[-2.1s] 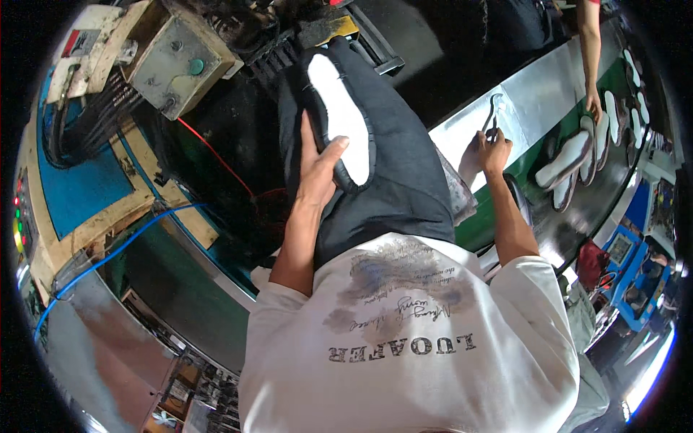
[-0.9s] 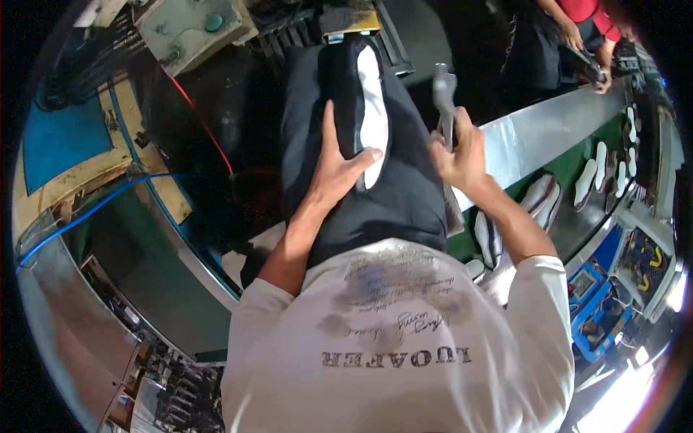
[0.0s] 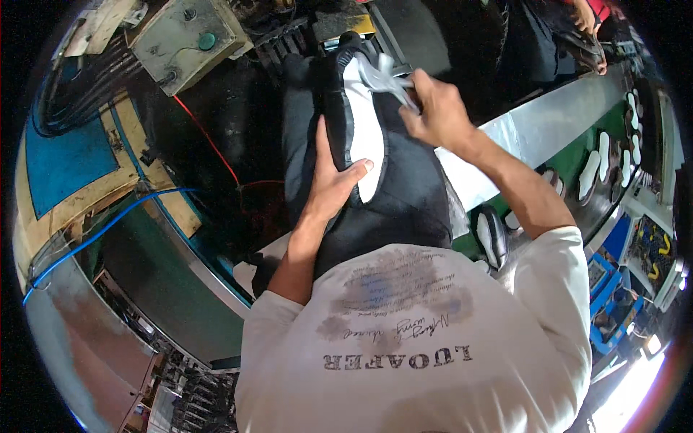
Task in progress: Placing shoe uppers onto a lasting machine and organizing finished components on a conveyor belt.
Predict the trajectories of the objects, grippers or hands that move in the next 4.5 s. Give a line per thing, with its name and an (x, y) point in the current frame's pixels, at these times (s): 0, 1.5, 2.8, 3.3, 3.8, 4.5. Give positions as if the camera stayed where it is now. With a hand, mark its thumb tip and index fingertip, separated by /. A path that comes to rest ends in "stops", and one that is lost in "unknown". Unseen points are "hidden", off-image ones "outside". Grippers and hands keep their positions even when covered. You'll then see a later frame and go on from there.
metal lasting pliers: (390, 83) (387, 124) (423, 143) (388, 150) (464, 131) (433, 128)
black shoe with white insole: (357, 128) (139, 254) hidden hidden hidden hidden
black shoe with white insole: hidden outside (352, 121) (358, 122) (319, 145) (385, 136)
left hand: (368, 164)/(328, 121) (155, 251)/(146, 252) (358, 113)/(339, 89) (367, 174)/(332, 123) (298, 137)/(295, 54) (387, 144)/(365, 84)
right hand: (405, 109)/(413, 92) (394, 153)/(400, 135) (431, 169)/(438, 156) (412, 158)/(418, 141) (446, 144)/(437, 133) (427, 151)/(430, 164)

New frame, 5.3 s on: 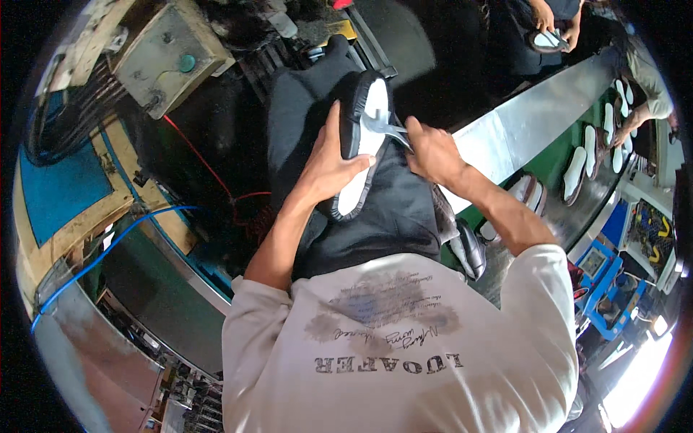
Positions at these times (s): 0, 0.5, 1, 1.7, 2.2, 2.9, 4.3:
metal lasting pliers: (388, 130) (409, 100) (477, 154) stops
black shoe with white insole: (361, 146) (308, 152) (149, 271) hidden hidden (151, 290) (151, 290)
brown shoe with white insole: (459, 293) (459, 293) (459, 293) (459, 293) (480, 296) (377, 181) (398, 173)
left hand: (368, 160)/(333, 106) (313, 161)/(288, 123) (168, 279)/(153, 283) (206, 139)/(208, 127) (438, 196)/(451, 173) (351, 114)/(350, 74) (352, 112)/(365, 94)
right hand: (413, 149)/(415, 132) (417, 128)/(420, 112) (467, 165)/(478, 167) (421, 303)/(433, 301) (457, 293)/(459, 285) (392, 194)/(398, 148) (386, 121)/(383, 83)

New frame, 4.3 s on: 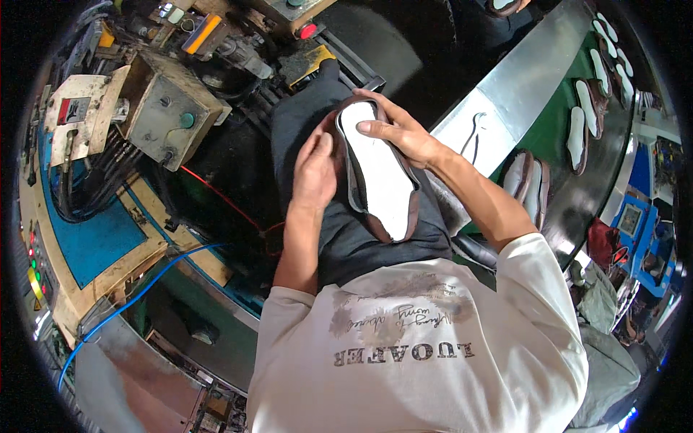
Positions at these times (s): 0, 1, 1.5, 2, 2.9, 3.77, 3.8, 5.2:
brown shoe with white insole: (378, 171) (365, 151) (360, 148) (295, 86) (158, 23) (193, 37) (193, 37) (112, 14)
left hand: (328, 128)/(339, 109) (364, 197)/(364, 162) (311, 103)/(312, 97) (242, 84)/(249, 72) (276, 126)/(265, 115) (264, 125)/(258, 117) (265, 124)/(259, 116) (274, 118)/(270, 110)
right hand: (358, 128)/(353, 95) (395, 222)/(365, 182) (399, 211)/(371, 189) (372, 175)/(333, 140) (195, 71)/(168, 32) (258, 100)/(243, 80) (252, 94)/(237, 69) (116, 35)/(120, 13)

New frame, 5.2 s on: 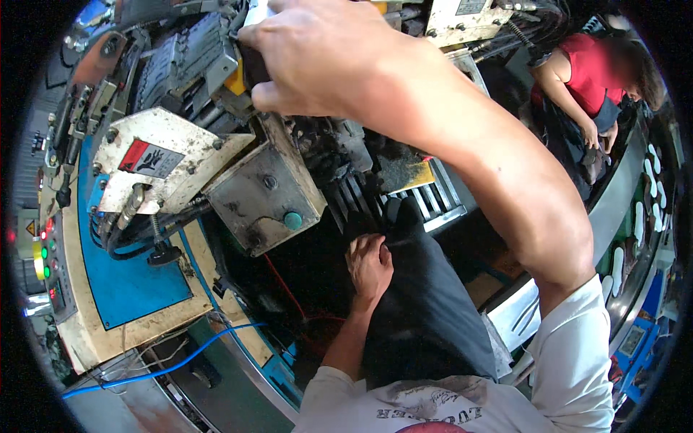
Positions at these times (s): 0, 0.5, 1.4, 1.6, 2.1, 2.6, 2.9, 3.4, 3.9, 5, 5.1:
brown shoe with white insole: (257, 27) hidden hidden hidden (308, 21) (308, 21) (308, 21) (308, 21) (308, 21) (334, 129) (331, 132)
black shoe with white insole: hidden hidden (487, 399) (513, 391) (526, 358) (474, 385) (476, 375) (454, 370) (424, 349) (542, 263) (543, 255)
left hand: (384, 249)/(382, 238) (363, 238)/(362, 229) (380, 227)/(378, 214) (417, 255)/(419, 237) (506, 325)/(509, 285) (452, 322)/(457, 291) (447, 309)/(458, 277) (411, 294)/(417, 279) (367, 283)/(368, 272) (303, 111)/(329, 101) (300, 116)/(325, 104)
right hand: (269, 86)/(277, 42) (492, 240)/(502, 211) (472, 391)/(489, 384) (512, 381)/(523, 381) (528, 368)/(527, 350) (470, 331)/(482, 295) (480, 318)/(479, 299) (423, 318)/(427, 283) (424, 370)/(408, 354) (505, 304)/(511, 274) (503, 296)/(508, 263)

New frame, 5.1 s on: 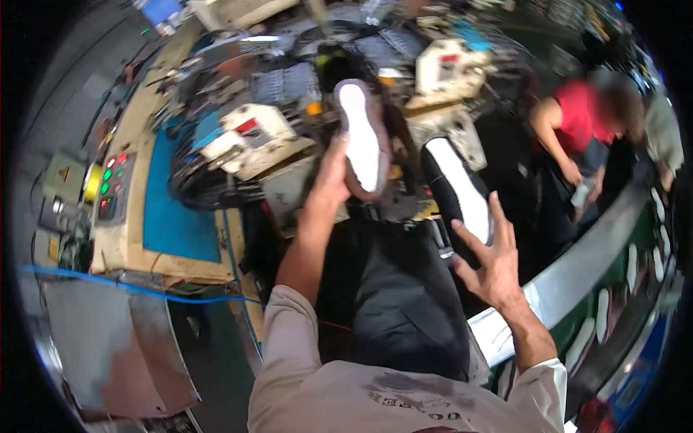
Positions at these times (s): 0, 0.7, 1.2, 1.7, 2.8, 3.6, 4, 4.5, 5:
brown shoe with white insole: (361, 139) (288, 261) (339, 243) (344, 207) (434, 282) (451, 309) (350, 307) (208, 333) hidden
black shoe with white insole: (459, 195) (357, 121) (357, 97) hidden (369, 144) stops
brown shoe with white insole: (538, 387) (538, 387) (538, 387) (538, 387) (538, 387) (538, 387) (532, 390) (525, 393) (518, 396)
left hand: (346, 133)/(361, 131) (292, 311)/(297, 259) (332, 288)/(325, 250) (330, 247)/(332, 224) (428, 300)/(396, 246) (428, 340)/(415, 286) (355, 336)/(340, 316) (226, 334)/(212, 329) (342, 279)/(343, 263)
right hand: (460, 259)/(457, 225) (360, 174)/(352, 138) (355, 147)/(347, 111) (342, 98)/(343, 81) (432, 295)/(428, 266) (451, 292)/(460, 249) (429, 281)/(423, 266) (508, 284)/(504, 278) (503, 416)/(506, 417)

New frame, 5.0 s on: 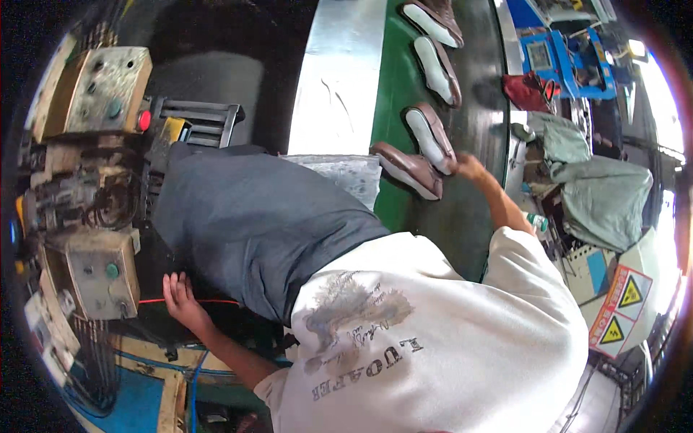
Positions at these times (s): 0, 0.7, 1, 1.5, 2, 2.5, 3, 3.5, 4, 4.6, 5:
black shoe with white insole: (45, 223) (45, 223) (45, 223) (45, 223) (45, 223) (45, 223) (45, 223) (45, 223) (45, 223) (43, 207) (91, 317)
brown shoe with white insole: (431, 137) (391, 103) (264, 160) (246, 211) (253, 204) (253, 208) (224, 242) (203, 286) (211, 264) (127, 135) hidden
left hand: (183, 283)/(168, 274) (307, 163)/(290, 134) (195, 175)/(162, 151) (174, 207)/(170, 186) (185, 190)/(179, 172) (206, 198)/(183, 183) (210, 281)/(165, 271) (160, 299)/(165, 295) (176, 279)/(178, 271) (37, 219)/(45, 199) (113, 362)/(101, 308)
right hand: (444, 162)/(449, 158) (416, 86)/(409, 83) (339, 173)/(322, 151) (194, 181)/(193, 163) (204, 191)/(198, 156) (216, 166)/(205, 160) (280, 268)/(236, 209) (257, 297)/(193, 269) (269, 257)/(241, 282) (171, 182)/(114, 175) (61, 223)/(33, 240)

